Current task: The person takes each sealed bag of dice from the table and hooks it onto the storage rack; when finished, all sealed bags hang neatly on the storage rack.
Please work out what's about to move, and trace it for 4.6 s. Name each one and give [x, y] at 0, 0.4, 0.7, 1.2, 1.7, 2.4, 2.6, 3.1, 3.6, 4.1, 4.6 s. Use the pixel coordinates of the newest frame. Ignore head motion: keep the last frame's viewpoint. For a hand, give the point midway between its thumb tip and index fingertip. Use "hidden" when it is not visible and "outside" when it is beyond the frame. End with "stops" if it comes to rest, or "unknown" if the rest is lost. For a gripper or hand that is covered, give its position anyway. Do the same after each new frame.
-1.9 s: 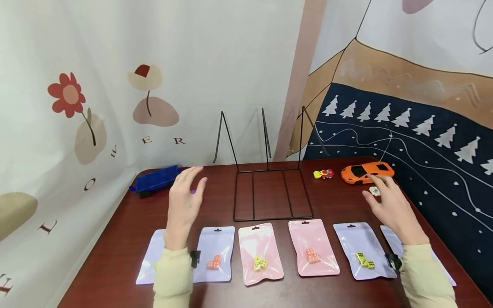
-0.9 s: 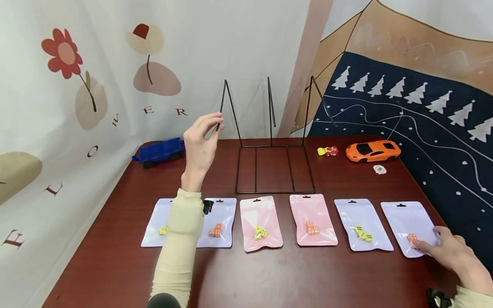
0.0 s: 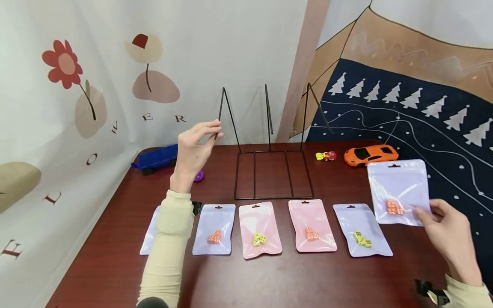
purple bag of orange dice: [399, 192] [370, 179] [351, 171] [331, 166] [329, 153] [320, 133] [320, 127] [316, 118] [314, 115] [311, 111] [311, 111]
right hand: [414, 209] [374, 188] [357, 180] [337, 176] [333, 164] [324, 146] [322, 141] [317, 131] [315, 128] [330, 130] [340, 144]

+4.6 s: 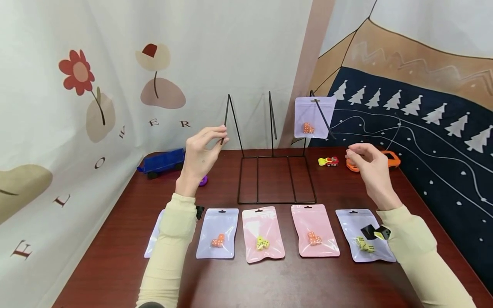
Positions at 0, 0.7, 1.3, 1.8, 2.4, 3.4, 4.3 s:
purple bag of yellow dice: [364, 235] [364, 235] [364, 235] [364, 235] [362, 233] [361, 213] [355, 179]
right hand: [341, 150] [360, 181] [368, 215] [376, 230] [374, 246] [373, 225] [367, 197]

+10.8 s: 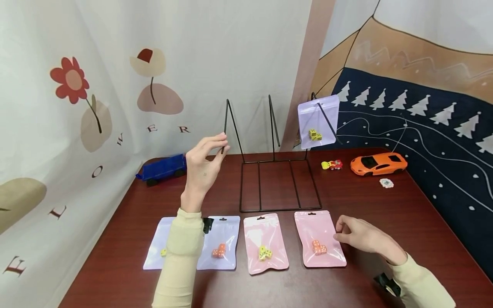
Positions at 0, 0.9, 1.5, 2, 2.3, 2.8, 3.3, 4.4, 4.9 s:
pink bag of orange dice: [320, 238] [318, 236] [316, 228] [306, 201] [300, 191] [289, 180] [280, 175] [280, 161] [279, 153]
right hand: [330, 236] [328, 243] [326, 229] [316, 205] [310, 196] [300, 188] [290, 183] [289, 170] [287, 161]

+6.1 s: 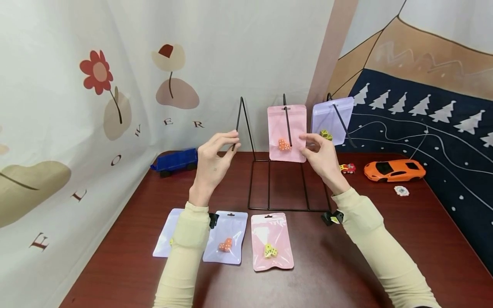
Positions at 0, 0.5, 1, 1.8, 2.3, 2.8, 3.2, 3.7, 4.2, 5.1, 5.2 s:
pink bag of orange dice: [287, 133] [286, 125] [285, 119] stops
pink bag of yellow dice: [272, 242] [272, 242] [272, 242] [272, 242] [272, 242] [270, 240] [271, 242] [271, 242] [277, 219] [291, 177] [290, 176]
right hand: [293, 143] [290, 136] [294, 135] [277, 205] [276, 242] [279, 250] [280, 247] [280, 247] [285, 225] [302, 187] [301, 185]

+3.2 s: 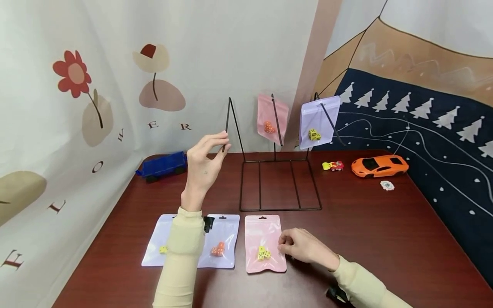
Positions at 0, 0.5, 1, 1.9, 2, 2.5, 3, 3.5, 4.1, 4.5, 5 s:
pink bag of yellow dice: [264, 244] [265, 244] [270, 221] [283, 178] [281, 176] [282, 163] [278, 146] [274, 137] [274, 127] [274, 126] [274, 123]
right hand: [274, 248] [274, 248] [278, 226] [294, 187] [293, 185] [290, 171] [284, 153] [280, 143] [278, 135] [279, 135] [299, 138]

